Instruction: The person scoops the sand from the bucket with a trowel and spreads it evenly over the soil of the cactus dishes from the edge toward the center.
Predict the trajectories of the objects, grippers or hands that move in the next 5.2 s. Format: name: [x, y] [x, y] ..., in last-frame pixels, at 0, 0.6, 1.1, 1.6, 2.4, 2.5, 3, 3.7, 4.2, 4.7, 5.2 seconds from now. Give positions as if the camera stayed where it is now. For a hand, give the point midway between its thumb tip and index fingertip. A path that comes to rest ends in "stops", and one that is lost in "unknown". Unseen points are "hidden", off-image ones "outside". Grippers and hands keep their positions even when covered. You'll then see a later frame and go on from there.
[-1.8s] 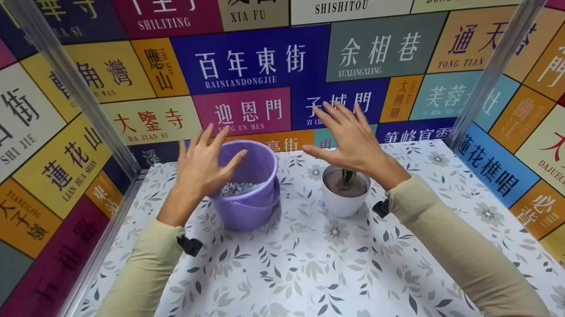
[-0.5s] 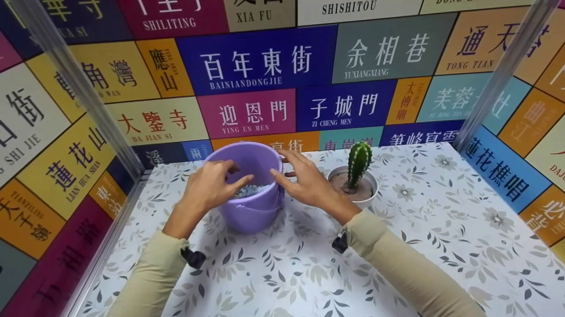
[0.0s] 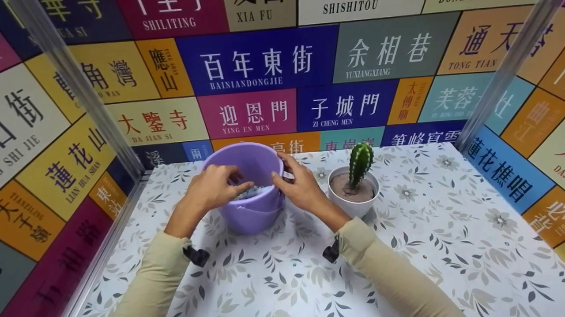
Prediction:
light blue trowel: [261, 190] [261, 190] [261, 190] [261, 190] [257, 187] [261, 186] [236, 182] [227, 183] [232, 187] stops
left hand: [254, 180] [251, 192] [255, 192] [264, 189] [267, 189] [267, 187] [251, 178] [234, 174] [227, 175] stops

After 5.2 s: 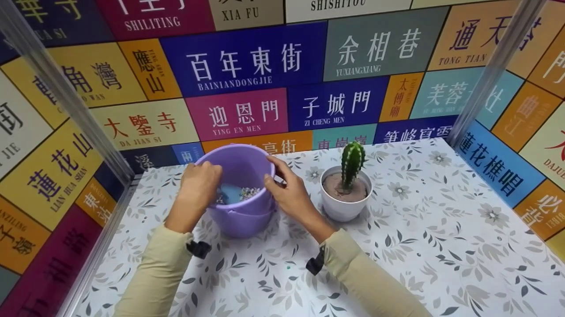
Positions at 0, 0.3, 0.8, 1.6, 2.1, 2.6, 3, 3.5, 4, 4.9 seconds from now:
light blue trowel: [224, 191] [226, 192] [228, 192] [231, 194] [234, 195] [235, 192] [237, 188] [237, 183] [235, 177] [233, 172]
left hand: [219, 179] [219, 186] [223, 183] [230, 191] [236, 193] [234, 186] [233, 183] [230, 180] [227, 175] [222, 172]

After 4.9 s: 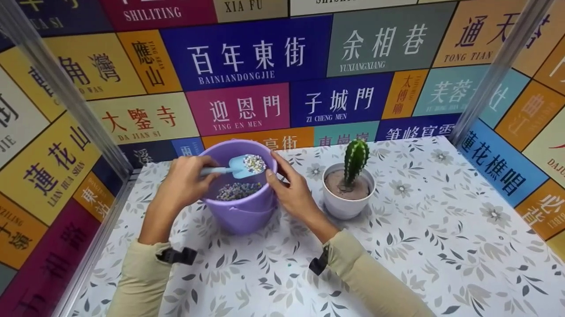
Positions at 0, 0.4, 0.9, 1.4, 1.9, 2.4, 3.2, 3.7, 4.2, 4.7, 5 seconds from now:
light blue trowel: [234, 168] [234, 166] [240, 164] [251, 165] [273, 166] [285, 163] [301, 168] [305, 172] [306, 171] stops
left hand: [224, 168] [225, 167] [229, 165] [243, 166] [264, 166] [278, 163] [293, 164] [298, 167] [297, 164] stops
right hand: [275, 157] [276, 158] [287, 174] [314, 186] [357, 182] [368, 172] [362, 176] stops

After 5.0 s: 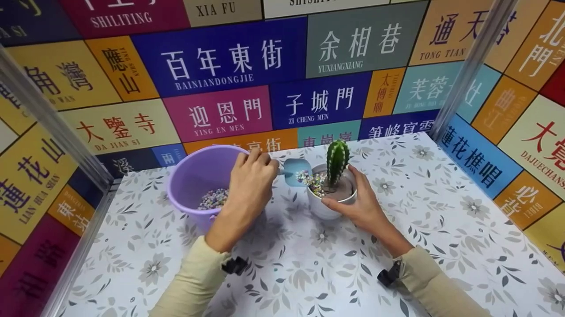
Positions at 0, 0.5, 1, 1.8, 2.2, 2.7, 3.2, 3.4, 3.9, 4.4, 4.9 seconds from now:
light blue trowel: [289, 172] [296, 172] [299, 172] [285, 166] [264, 163] [242, 166] [216, 168] [211, 173] [210, 183] [203, 197] [206, 198]
left hand: [274, 165] [283, 163] [288, 162] [276, 166] [258, 166] [233, 169] [206, 171] [200, 174] [197, 181] [196, 180] [198, 176]

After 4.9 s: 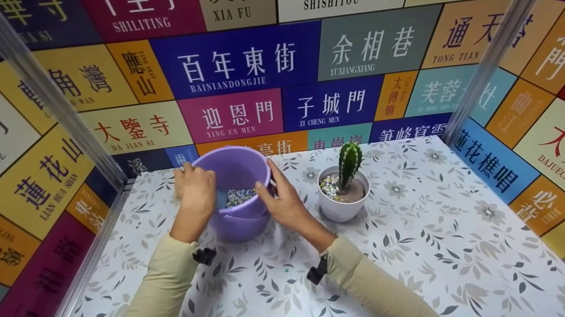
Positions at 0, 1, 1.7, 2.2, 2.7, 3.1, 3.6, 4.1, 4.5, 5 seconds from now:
light blue trowel: [219, 198] [225, 202] [231, 195] [234, 188] [232, 184] [232, 181] [230, 177] [235, 173] [253, 173] [275, 175]
left hand: [212, 176] [221, 192] [231, 190] [231, 186] [226, 182] [225, 182] [222, 177] [227, 174] [245, 173] [269, 175]
right hand: [269, 167] [268, 166] [268, 166] [268, 166] [269, 167] [275, 177] [303, 190] [349, 183] [375, 176] [366, 171]

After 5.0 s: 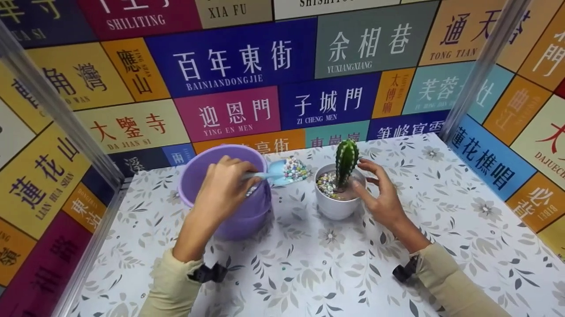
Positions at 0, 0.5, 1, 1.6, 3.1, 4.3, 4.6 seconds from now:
light blue trowel: [272, 173] [293, 178] [300, 183] [301, 185] [299, 183] stops
left hand: [265, 173] [285, 175] [294, 179] [294, 180] [291, 178] stops
right hand: [363, 169] [356, 181] [355, 181] [353, 183] stops

